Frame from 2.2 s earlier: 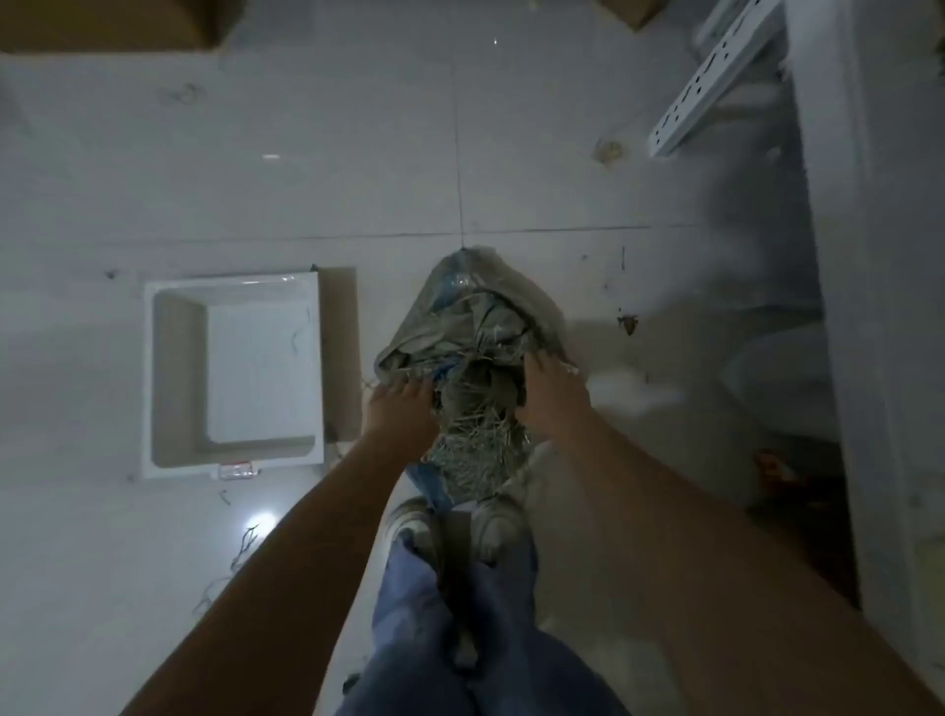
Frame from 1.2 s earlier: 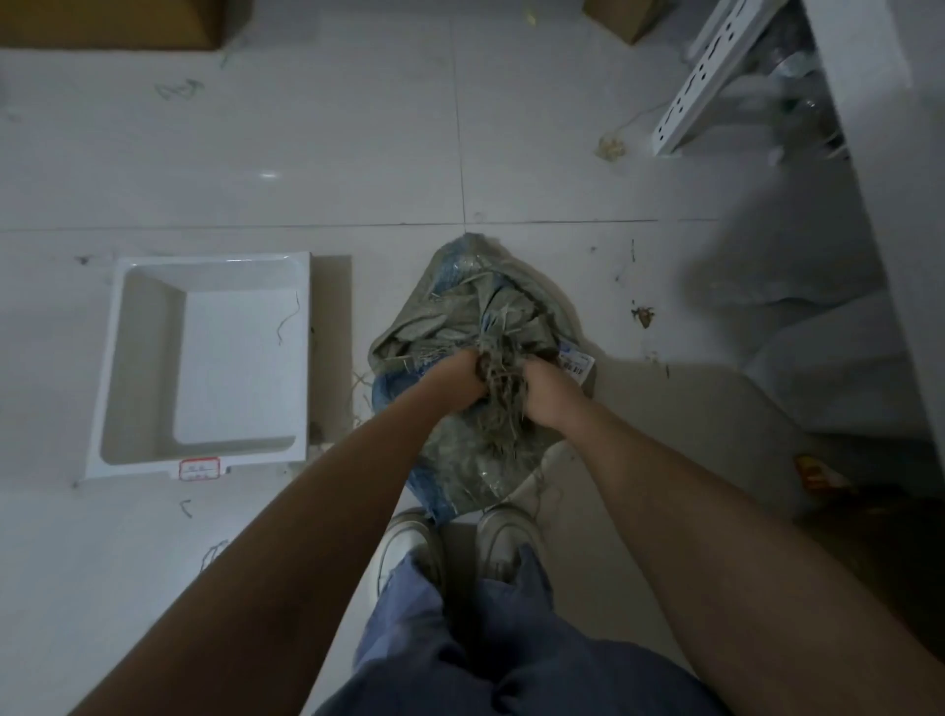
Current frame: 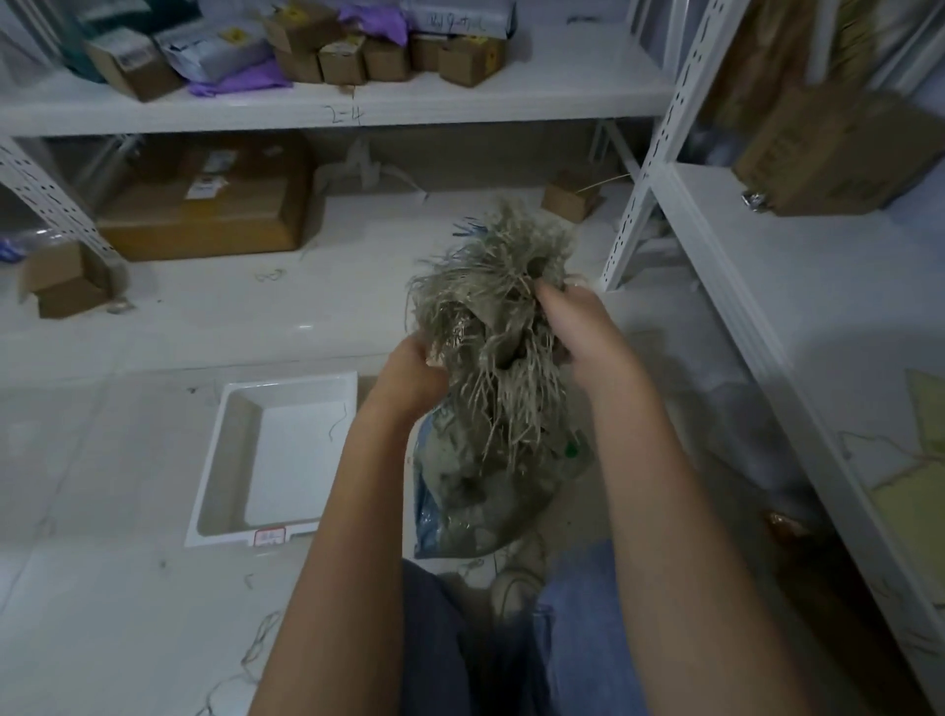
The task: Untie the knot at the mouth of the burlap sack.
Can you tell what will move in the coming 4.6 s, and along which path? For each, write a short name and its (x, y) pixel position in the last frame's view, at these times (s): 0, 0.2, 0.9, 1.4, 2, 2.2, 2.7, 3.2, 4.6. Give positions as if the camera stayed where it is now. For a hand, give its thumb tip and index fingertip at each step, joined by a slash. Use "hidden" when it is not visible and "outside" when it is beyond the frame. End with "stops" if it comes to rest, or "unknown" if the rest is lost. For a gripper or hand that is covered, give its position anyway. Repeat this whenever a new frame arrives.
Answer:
thin pale tie rope: hidden hidden hidden hidden (504, 316) (498, 315) (498, 316) (493, 313) (470, 286)
left hand: (444, 369)/(456, 340) (498, 376)/(475, 338) (455, 322)/(467, 327) (434, 296)/(445, 307) (507, 304)/(491, 294) (491, 304)/(476, 300) (490, 308)/(485, 296) (449, 289)/(445, 287) (483, 299)/(478, 276)
right hand: (524, 283)/(515, 299) (529, 289)/(516, 303) (474, 372)/(490, 316) (480, 332)/(488, 324) (511, 305)/(493, 314) (516, 312)/(491, 305) (493, 324)/(501, 322) (518, 308)/(525, 319) (471, 284)/(463, 270)

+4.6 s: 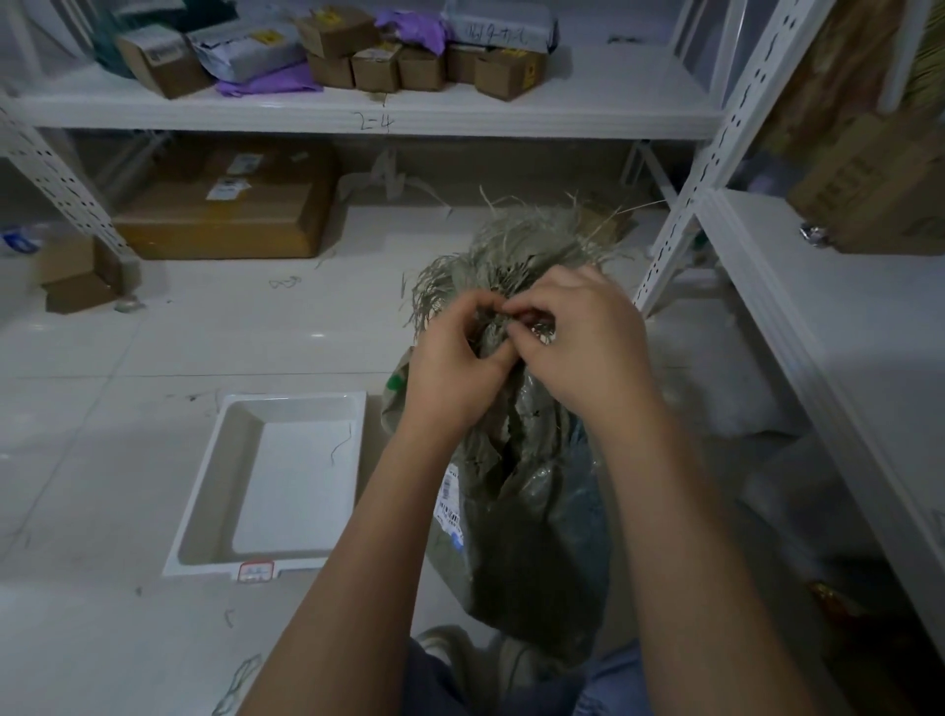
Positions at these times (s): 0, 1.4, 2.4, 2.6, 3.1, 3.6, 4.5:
gray-green woven sack: (520, 450) (521, 427) (526, 427) (527, 430) (529, 435) (539, 430) (533, 425)
thin pale tie rope: (505, 314) (516, 315) (532, 325) (530, 327) (527, 325) (528, 327) (530, 317)
left hand: (519, 330)/(516, 303) (513, 299)/(477, 307) (532, 313)/(484, 326) (526, 315)/(483, 327) (520, 317)/(478, 335) (527, 308)/(481, 323) (532, 300)/(493, 312)
right hand: (507, 312)/(498, 295) (517, 316)/(511, 311) (538, 328)/(528, 321) (533, 329)/(525, 320) (534, 325)/(526, 319) (524, 332)/(515, 317) (536, 317)/(529, 311)

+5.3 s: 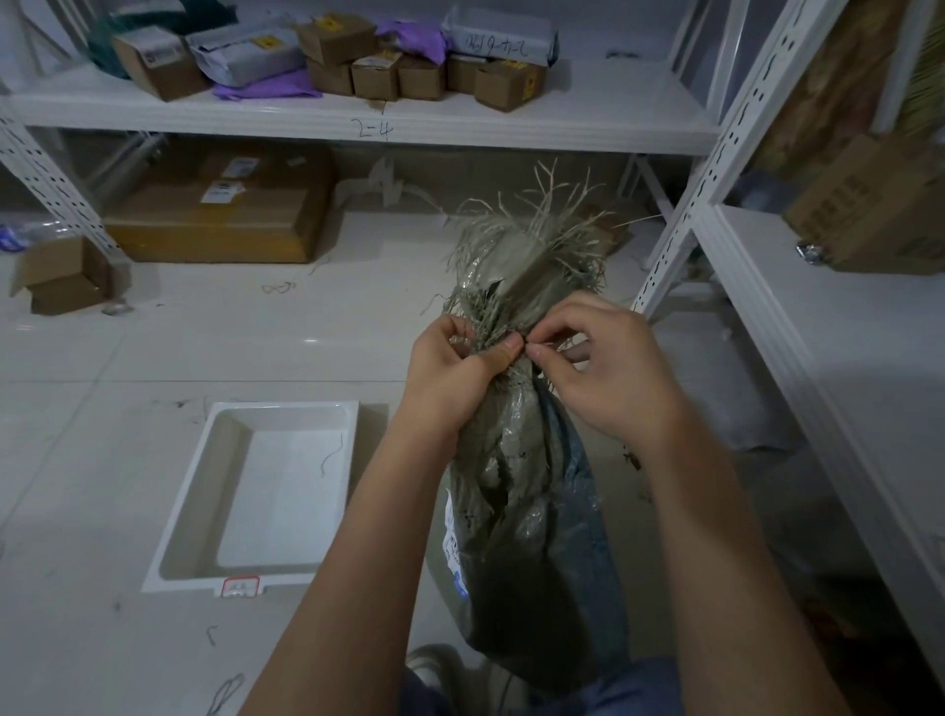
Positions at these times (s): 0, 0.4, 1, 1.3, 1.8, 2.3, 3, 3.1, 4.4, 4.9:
gray-green woven sack: (529, 450) (520, 449) (527, 450) (538, 456) (547, 440) (545, 431) (545, 431) (545, 432) (499, 541) (489, 513)
thin pale tie rope: (524, 344) (526, 340) (533, 340) (538, 332) (546, 366) (522, 339) (448, 306) (465, 308) (493, 524) (476, 477)
left hand: (525, 339)/(490, 331) (500, 337)/(479, 334) (522, 332)/(484, 336) (532, 333)/(508, 342) (574, 388)/(542, 308) (518, 329)/(535, 313) (412, 265)/(446, 269) (459, 302)/(488, 316) (481, 546)/(480, 542) (468, 463)/(473, 464)
right hand: (530, 343)/(525, 340) (543, 341)/(538, 340) (512, 378)/(539, 363) (513, 384)/(541, 369) (558, 355)/(553, 349) (566, 352)/(564, 357) (569, 350)/(573, 338) (567, 351)/(569, 345) (493, 554)/(509, 538) (492, 491)/(503, 482)

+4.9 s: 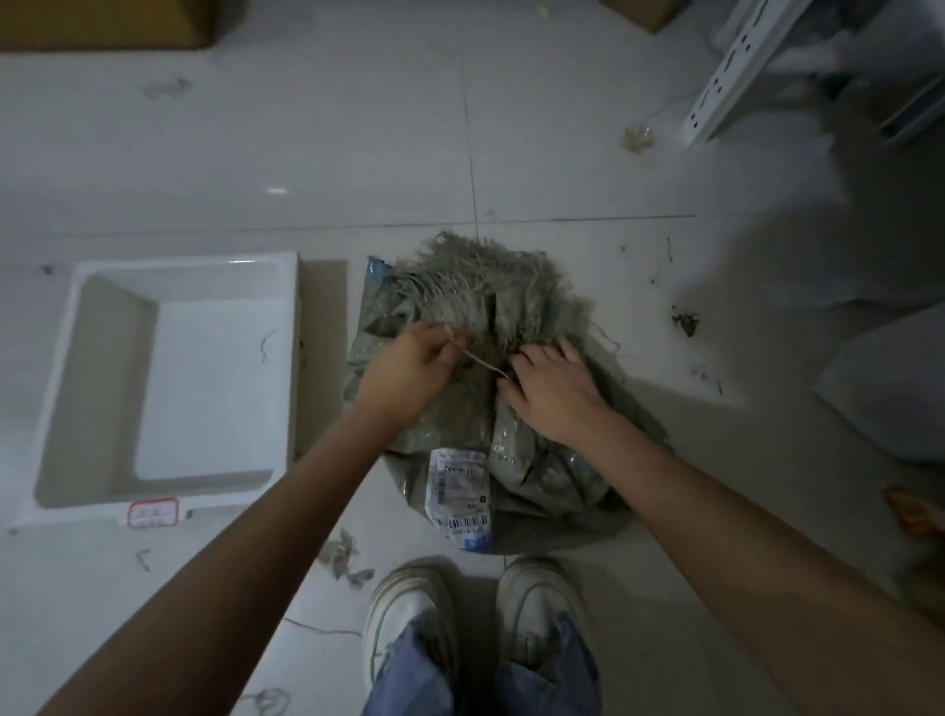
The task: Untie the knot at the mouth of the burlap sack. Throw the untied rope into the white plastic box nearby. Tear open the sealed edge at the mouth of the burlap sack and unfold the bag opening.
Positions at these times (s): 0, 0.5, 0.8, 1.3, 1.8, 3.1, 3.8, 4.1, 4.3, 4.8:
gray-green woven sack: (495, 402) (487, 386) (487, 386) (487, 386) (487, 386) (499, 401) (542, 313) (595, 421) (661, 492) (746, 424)
thin pale tie rope: (475, 356) (326, 316) (226, 344) (197, 393) (199, 478) (195, 448) hidden hidden hidden hidden
left hand: (461, 335)/(470, 337) (348, 302)/(359, 305) (192, 301)/(249, 340) (158, 395)/(143, 398) (174, 452)/(132, 436) (489, 335)/(470, 345) (339, 150)/(344, 151) (393, 216)/(456, 237) (531, 114)/(459, 241) (632, 175)/(612, 201)
right hand: (498, 374)/(512, 359) (392, 330)/(389, 342) (287, 321)/(282, 337) (220, 367)/(209, 370) (228, 444)/(226, 457) (540, 330)/(560, 334) (639, 59)/(682, 37) (567, 331)/(602, 263) (577, 590)/(525, 417) (660, 104)/(689, 125)

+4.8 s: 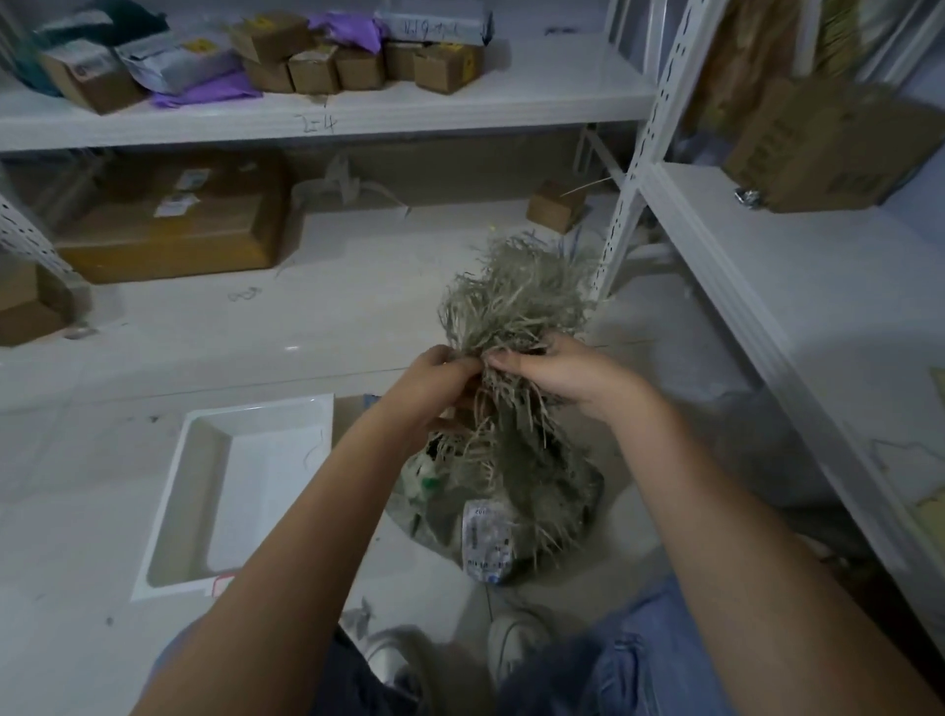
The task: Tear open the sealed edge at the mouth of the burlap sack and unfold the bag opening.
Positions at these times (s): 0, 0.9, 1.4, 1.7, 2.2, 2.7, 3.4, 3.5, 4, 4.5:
gray-green woven sack: (502, 428) (477, 424) (471, 431) (458, 434) (467, 434) (475, 435) (484, 428) (476, 431) (478, 458) (499, 483)
left hand: (484, 358)/(485, 364) (435, 350)/(435, 348) (421, 299)/(413, 329) (388, 304)/(338, 328) (455, 388)/(407, 316) (424, 405)/(416, 403) (318, 366)/(329, 368) (343, 374)/(357, 376) (358, 412)/(358, 423) (483, 410)/(463, 397)
right hand: (480, 343)/(519, 331) (451, 327)/(479, 351) (481, 359)/(483, 354) (545, 272)/(522, 306) (527, 346)/(515, 342) (577, 279)/(536, 282) (635, 345)/(658, 355) (597, 343)/(643, 325) (506, 368)/(508, 385) (499, 371)/(499, 396)

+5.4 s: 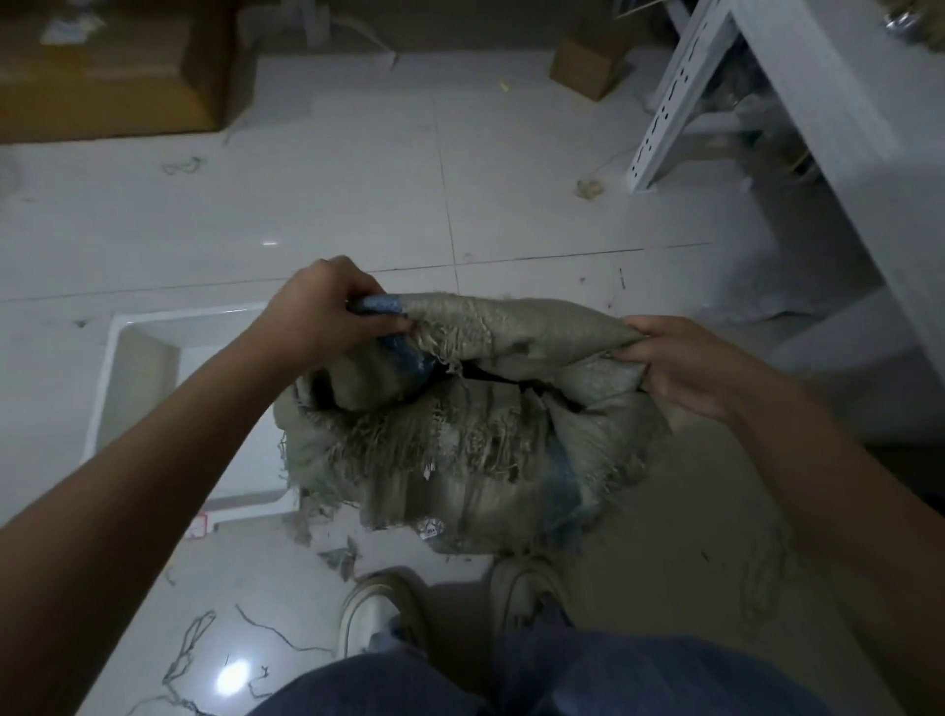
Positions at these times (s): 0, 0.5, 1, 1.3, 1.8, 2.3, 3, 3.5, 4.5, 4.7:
gray-green woven sack: (472, 421) (479, 422) (485, 424) (481, 422) (477, 434) (483, 434) (491, 385) (477, 391) (466, 404) (478, 411)

